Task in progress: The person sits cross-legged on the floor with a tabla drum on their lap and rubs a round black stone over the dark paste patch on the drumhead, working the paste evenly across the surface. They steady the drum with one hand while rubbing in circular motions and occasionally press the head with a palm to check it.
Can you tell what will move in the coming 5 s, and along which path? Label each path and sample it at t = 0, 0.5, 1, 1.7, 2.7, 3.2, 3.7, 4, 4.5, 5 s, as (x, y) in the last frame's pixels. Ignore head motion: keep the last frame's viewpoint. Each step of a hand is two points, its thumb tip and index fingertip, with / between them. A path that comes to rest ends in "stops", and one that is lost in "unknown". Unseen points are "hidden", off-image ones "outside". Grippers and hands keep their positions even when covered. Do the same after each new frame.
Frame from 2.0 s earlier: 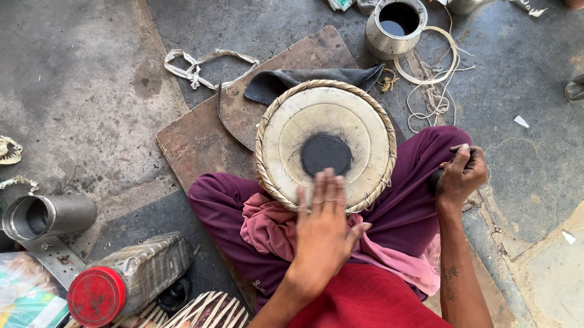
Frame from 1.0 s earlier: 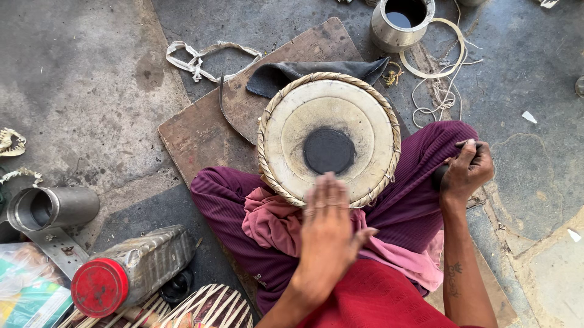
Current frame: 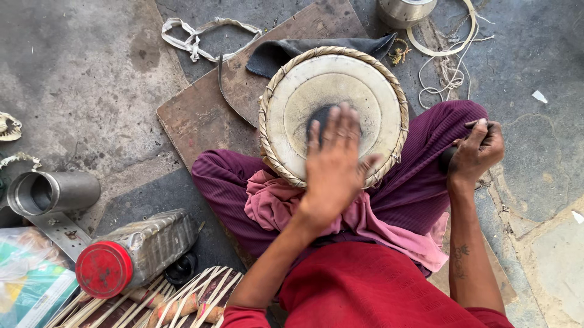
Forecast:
tabla drum with black paste patch: (333, 118) (333, 122) (343, 108) (348, 99) (347, 90) (347, 93) (348, 89) (352, 85) (348, 88) (354, 82)
round black rubbing stone: (447, 160) (435, 163) (396, 68) hidden (367, 79) (372, 90) (377, 101) (380, 107) (388, 95) (396, 82)
left hand: (379, 155)/(350, 110) (354, 210)/(330, 168) (381, 171)/(355, 149) (387, 159)/(356, 134) (391, 157)/(344, 116) (386, 161)/(341, 112) (391, 156)/(338, 105) (390, 149)/(339, 105) (393, 147)/(346, 102) (395, 146)/(349, 101)
right hand: (484, 122)/(469, 129) (522, 127)/(474, 113) (408, 14)/(397, 12) (372, 2)/outside (365, 58)/(360, 43) outside/(389, 12) (373, 51)/(364, 49) (382, 43)/(383, 61) (404, 18)/(409, 21) (393, 21)/(395, 31)

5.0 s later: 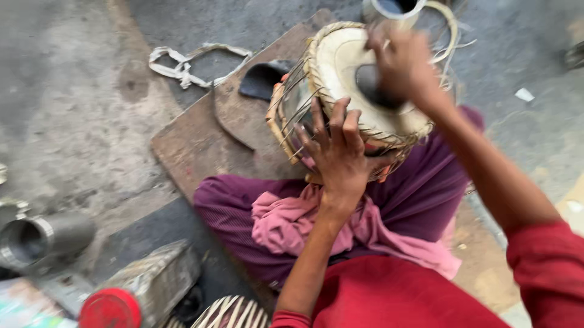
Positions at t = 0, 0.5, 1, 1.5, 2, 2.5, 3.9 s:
tabla drum with black paste patch: (351, 98) (347, 100) (348, 103) (347, 101) (342, 105) (348, 103) (340, 109)
round black rubbing stone: (388, 93) (385, 93) (388, 96) (375, 99) (372, 44) hidden (350, 69)
left hand: (397, 156)/(347, 116) (401, 155)/(350, 121) (399, 157)/(348, 117) (400, 155)/(347, 120) (394, 160)/(347, 113) (395, 148)/(340, 115) (398, 162)/(348, 132)
right hand: (379, 35)/(381, 44) (394, 34)/(388, 23) (390, 24)/(390, 47) (370, 32)/(369, 35) (350, 16)/(342, 13) (327, 23)/(330, 24) outside

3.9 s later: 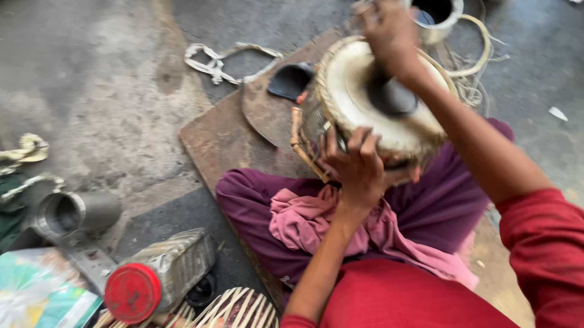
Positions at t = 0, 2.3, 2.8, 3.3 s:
tabla drum with black paste patch: (372, 111) (354, 143) stops
round black rubbing stone: (381, 75) (384, 119) (413, 117) (444, 114)
right hand: (357, 3)/(360, 5) (388, 74)/(386, 86) unknown

